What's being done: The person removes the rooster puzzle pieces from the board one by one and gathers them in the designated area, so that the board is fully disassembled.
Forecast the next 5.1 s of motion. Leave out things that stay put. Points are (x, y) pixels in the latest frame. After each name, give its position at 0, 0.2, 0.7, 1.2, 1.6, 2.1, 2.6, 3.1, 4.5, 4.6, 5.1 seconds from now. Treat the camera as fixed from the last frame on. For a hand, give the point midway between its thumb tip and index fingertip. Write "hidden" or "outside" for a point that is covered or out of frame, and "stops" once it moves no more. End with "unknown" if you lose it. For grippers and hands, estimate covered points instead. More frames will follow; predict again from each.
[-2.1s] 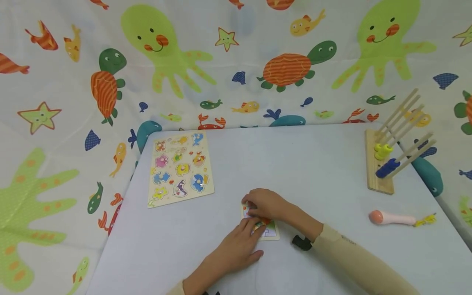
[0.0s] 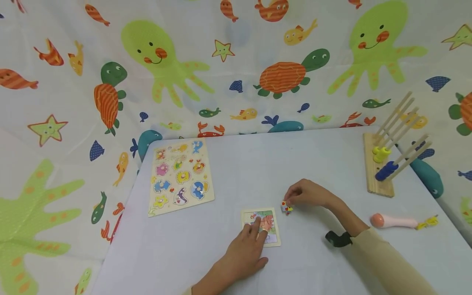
light blue jigsaw piece: (259, 215) (259, 215) (259, 215) (259, 215) (259, 215) (259, 215) (259, 215) (258, 215) (301, 207) stops
right hand: (280, 204) (285, 205) (286, 206) (285, 206) (265, 205) (254, 215) (255, 216) (255, 212) (299, 204) stops

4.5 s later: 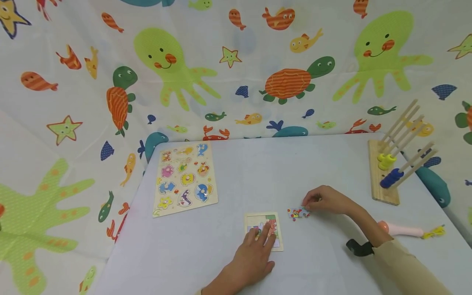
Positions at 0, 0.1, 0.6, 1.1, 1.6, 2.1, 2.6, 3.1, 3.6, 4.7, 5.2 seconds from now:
green and red corner jigsaw piece: (271, 219) (271, 219) (271, 219) (271, 219) (271, 219) (271, 219) (271, 219) (271, 219) (271, 219) (272, 219) (288, 206)
right hand: (302, 209) (304, 209) (304, 209) (305, 210) (305, 210) (288, 206) (265, 221) (265, 222) (265, 222) (271, 219) (288, 203)

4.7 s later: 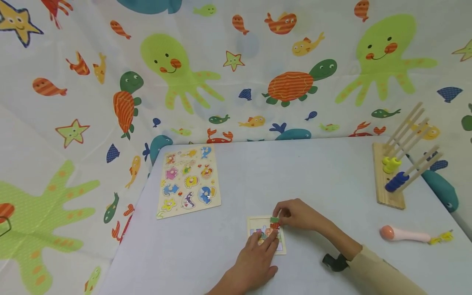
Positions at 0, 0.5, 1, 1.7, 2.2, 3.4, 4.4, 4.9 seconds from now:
green and red corner jigsaw piece: (275, 222) (291, 209) (322, 214) stops
right hand: (274, 221) (291, 205) (322, 208) (319, 210) (320, 211) (264, 222) (256, 233) (255, 234)

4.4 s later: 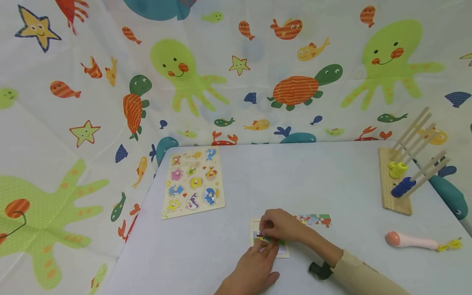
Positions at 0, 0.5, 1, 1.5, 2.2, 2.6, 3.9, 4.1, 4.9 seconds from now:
purple and yellow edge jigsaw piece: (260, 238) (259, 237) (280, 226) (301, 233) (302, 232) (302, 232) hidden hidden hidden
right hand: (259, 235) (258, 236) (281, 223) (302, 231) (304, 230) (304, 230) (269, 235) stops

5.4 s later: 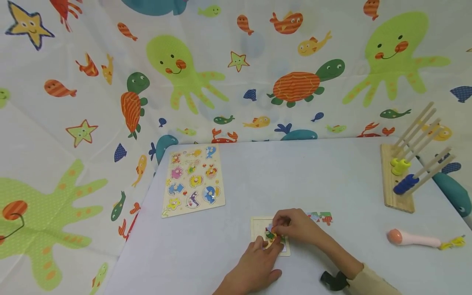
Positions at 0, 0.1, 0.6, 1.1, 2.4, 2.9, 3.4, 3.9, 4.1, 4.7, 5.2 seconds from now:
multicolored center jigsaw piece: (271, 233) (275, 230) (307, 226) (316, 229) (315, 230) (315, 230) (315, 230) hidden hidden hidden hidden
right hand: (270, 231) (275, 228) (308, 223) (316, 228) (317, 229) (317, 229) (314, 227) (279, 235) stops

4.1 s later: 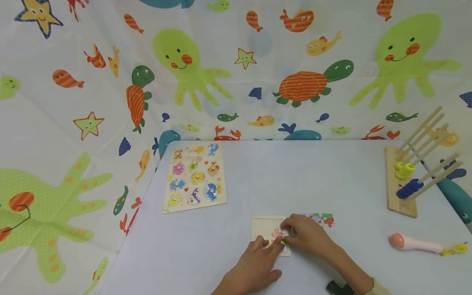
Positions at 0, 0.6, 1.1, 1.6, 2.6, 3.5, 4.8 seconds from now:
orange and green edge jigsaw piece: (279, 234) (279, 234) (278, 235) (279, 236) (334, 232) (331, 230) hidden
right hand: (279, 236) (280, 236) (281, 235) (281, 233) (335, 230) (333, 231) (299, 227)

